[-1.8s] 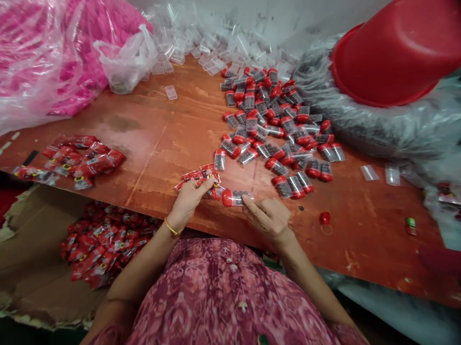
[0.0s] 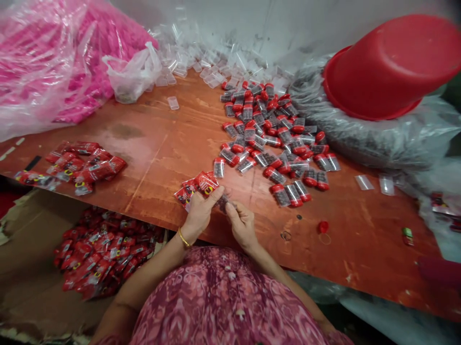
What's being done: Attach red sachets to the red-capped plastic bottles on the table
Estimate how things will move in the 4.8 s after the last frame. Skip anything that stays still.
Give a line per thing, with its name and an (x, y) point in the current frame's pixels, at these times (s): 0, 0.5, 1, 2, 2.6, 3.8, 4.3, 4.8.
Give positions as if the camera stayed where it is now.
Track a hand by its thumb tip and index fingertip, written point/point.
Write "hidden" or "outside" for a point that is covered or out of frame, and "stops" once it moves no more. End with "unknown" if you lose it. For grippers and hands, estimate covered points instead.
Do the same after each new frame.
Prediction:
red-capped clear plastic bottle: (222, 199) (222, 198) (229, 198) (233, 198) (234, 184) (241, 197) (241, 197) (238, 195)
red printed sachet: (209, 184) (211, 184) (220, 182) (233, 190) (234, 182) (242, 195) (242, 196) (239, 194)
left hand: (223, 186)/(224, 189) (224, 188)/(228, 190) (232, 195)/(232, 193) (240, 207)/(235, 200) (235, 197)/(234, 185) (236, 203)/(239, 194) (231, 204)/(237, 192) (235, 201)/(238, 192)
right hand: (227, 205)/(222, 212) (226, 207)/(223, 214) (230, 206)/(226, 212) (243, 201)/(240, 206) (245, 211)/(243, 216) (241, 199)/(245, 203) (235, 203)/(234, 201) (234, 203)/(232, 202)

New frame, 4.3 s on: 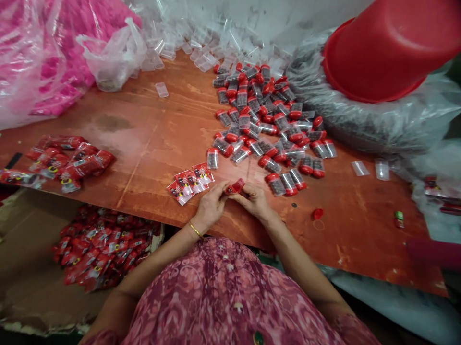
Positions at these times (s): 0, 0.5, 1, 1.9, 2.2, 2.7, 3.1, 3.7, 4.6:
red-capped clear plastic bottle: (235, 188) (231, 186) (229, 187) (232, 194) (230, 195) (231, 197) (231, 198) (229, 191) hidden
red printed sachet: (236, 187) (232, 185) (229, 185) (230, 182) (226, 182) (225, 175) (222, 176) (222, 172) (221, 193)
left hand: (225, 195)/(231, 183) (229, 192)/(231, 183) (230, 193)/(232, 187) (240, 178)/(233, 182) (235, 173)/(227, 179) (227, 163)/(220, 170) (226, 161)/(220, 167) (229, 160)/(226, 165) (233, 184)/(229, 187)
right hand: (229, 194)/(227, 193) (228, 195)/(226, 193) (225, 195)/(224, 193) (231, 208)/(236, 215) (233, 204)/(240, 212) (232, 210)/(233, 216) (232, 210)/(237, 217) (227, 202)/(232, 209) unknown

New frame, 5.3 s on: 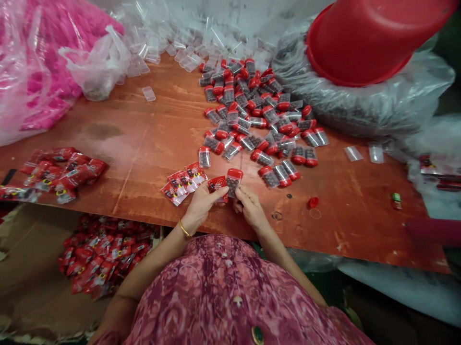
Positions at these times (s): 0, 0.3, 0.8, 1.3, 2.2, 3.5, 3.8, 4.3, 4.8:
red-capped clear plastic bottle: (233, 182) (232, 184) (237, 188) (234, 191) (234, 191) (241, 199) (243, 197) (237, 196) (228, 198)
red printed sachet: (218, 189) (219, 190) (217, 193) (209, 186) (229, 200) (211, 185) (215, 184) (218, 182) (220, 188)
left hand: (232, 188)/(228, 184) (233, 193)/(228, 192) (233, 194)/(227, 193) (218, 175)/(219, 180) (225, 202)/(220, 204) (211, 178)/(208, 186) (214, 177)/(211, 184) (218, 177)/(213, 184) (217, 180)/(214, 184)
right hand: (236, 189)/(233, 197) (238, 189)/(228, 186) (241, 177)/(236, 184) (240, 179)/(241, 191) (234, 203)/(233, 210) (237, 202)/(249, 205) (239, 197)/(248, 207) (232, 197)/(241, 207) (228, 197)/(232, 208)

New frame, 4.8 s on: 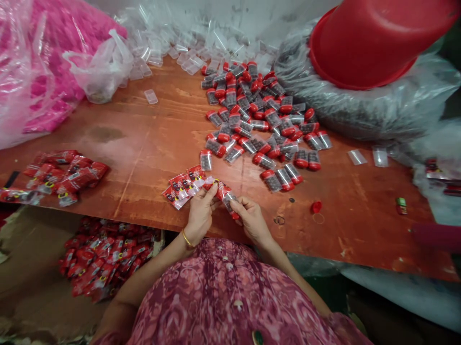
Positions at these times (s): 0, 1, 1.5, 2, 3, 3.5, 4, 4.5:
red-capped clear plastic bottle: (230, 202) (225, 190) (155, 199) hidden hidden hidden hidden hidden
red printed sachet: (222, 192) (224, 188) (153, 198) hidden hidden hidden hidden hidden
red-capped clear plastic bottle: (271, 181) (271, 181) (271, 181) (242, 178) (244, 174) stops
left hand: (220, 184)/(216, 188) (232, 192)/(228, 190) (161, 201)/(157, 201) (98, 230)/(96, 228) (197, 178)/(199, 174) (197, 175)/(187, 162) (194, 180)/(194, 171) (201, 178)/(199, 181)
right hand: (231, 201)/(235, 212) (226, 203)/(228, 193) (247, 187)/(251, 180) (244, 181)/(242, 171) (219, 187)/(213, 188) (206, 173)/(207, 184) unknown

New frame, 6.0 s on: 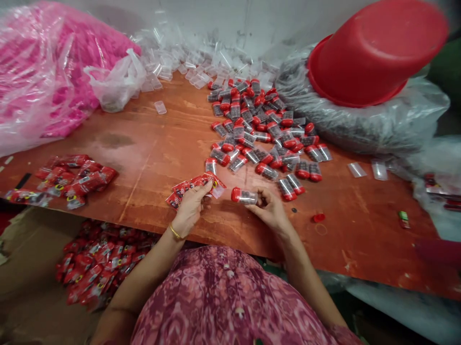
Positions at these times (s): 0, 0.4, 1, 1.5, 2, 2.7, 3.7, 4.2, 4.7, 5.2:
red-capped clear plastic bottle: (244, 196) (239, 201) (237, 207) (237, 214) (234, 207) (226, 196) (76, 262) hidden hidden hidden
red printed sachet: (215, 186) (218, 187) (220, 187) (218, 194) (219, 192) (215, 187) (74, 261) hidden hidden hidden
red-capped clear plastic bottle: (286, 189) (286, 189) (286, 189) (286, 189) (286, 189) (286, 189) (281, 187) (247, 187) stops
red printed sachet: hidden hidden hidden hidden hidden (200, 186) (200, 186) (200, 186) (212, 187) (217, 193)
left hand: (216, 179)/(213, 189) (217, 181)/(212, 194) (217, 182)/(214, 198) (219, 182)/(215, 196) (225, 189)/(219, 198) (229, 188)/(225, 191) (100, 249)/(84, 266) (207, 191)/(207, 185) (210, 188)/(214, 181) (221, 195)/(219, 200)
right hand: (245, 202)/(248, 194) (242, 206)/(242, 195) (240, 216)/(240, 203) (241, 221)/(242, 209) (237, 216)/(238, 206) (227, 203)/(226, 196) (275, 185)/(282, 182) (245, 195)/(245, 186) (213, 188)/(212, 191) (225, 190)/(225, 205)

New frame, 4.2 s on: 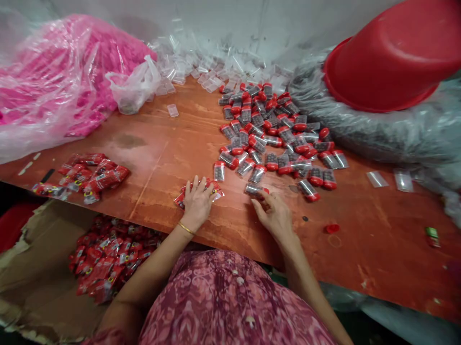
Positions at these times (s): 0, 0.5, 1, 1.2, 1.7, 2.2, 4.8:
red-capped clear plastic bottle: (256, 192) (258, 190) (258, 190) (258, 190) (260, 198) (261, 216) hidden
red printed sachet: (215, 192) (221, 189) (224, 196) (225, 194) (227, 192) (230, 197) hidden
red-capped clear plastic bottle: (308, 190) (308, 190) (308, 190) (308, 190) (308, 190) (308, 190) (283, 188)
left hand: (215, 193)/(215, 187) (219, 191)/(223, 183) (229, 198)/(228, 203) (228, 193)/(222, 197) (228, 190)/(222, 195) (229, 192)/(226, 198) (116, 226)/(110, 222)
right hand: (254, 199)/(254, 190) (221, 191)/(220, 193) (234, 194)/(233, 208) (241, 188)/(235, 188) (261, 207)/(269, 198) (257, 222)/(261, 228) (285, 195)/(283, 183)

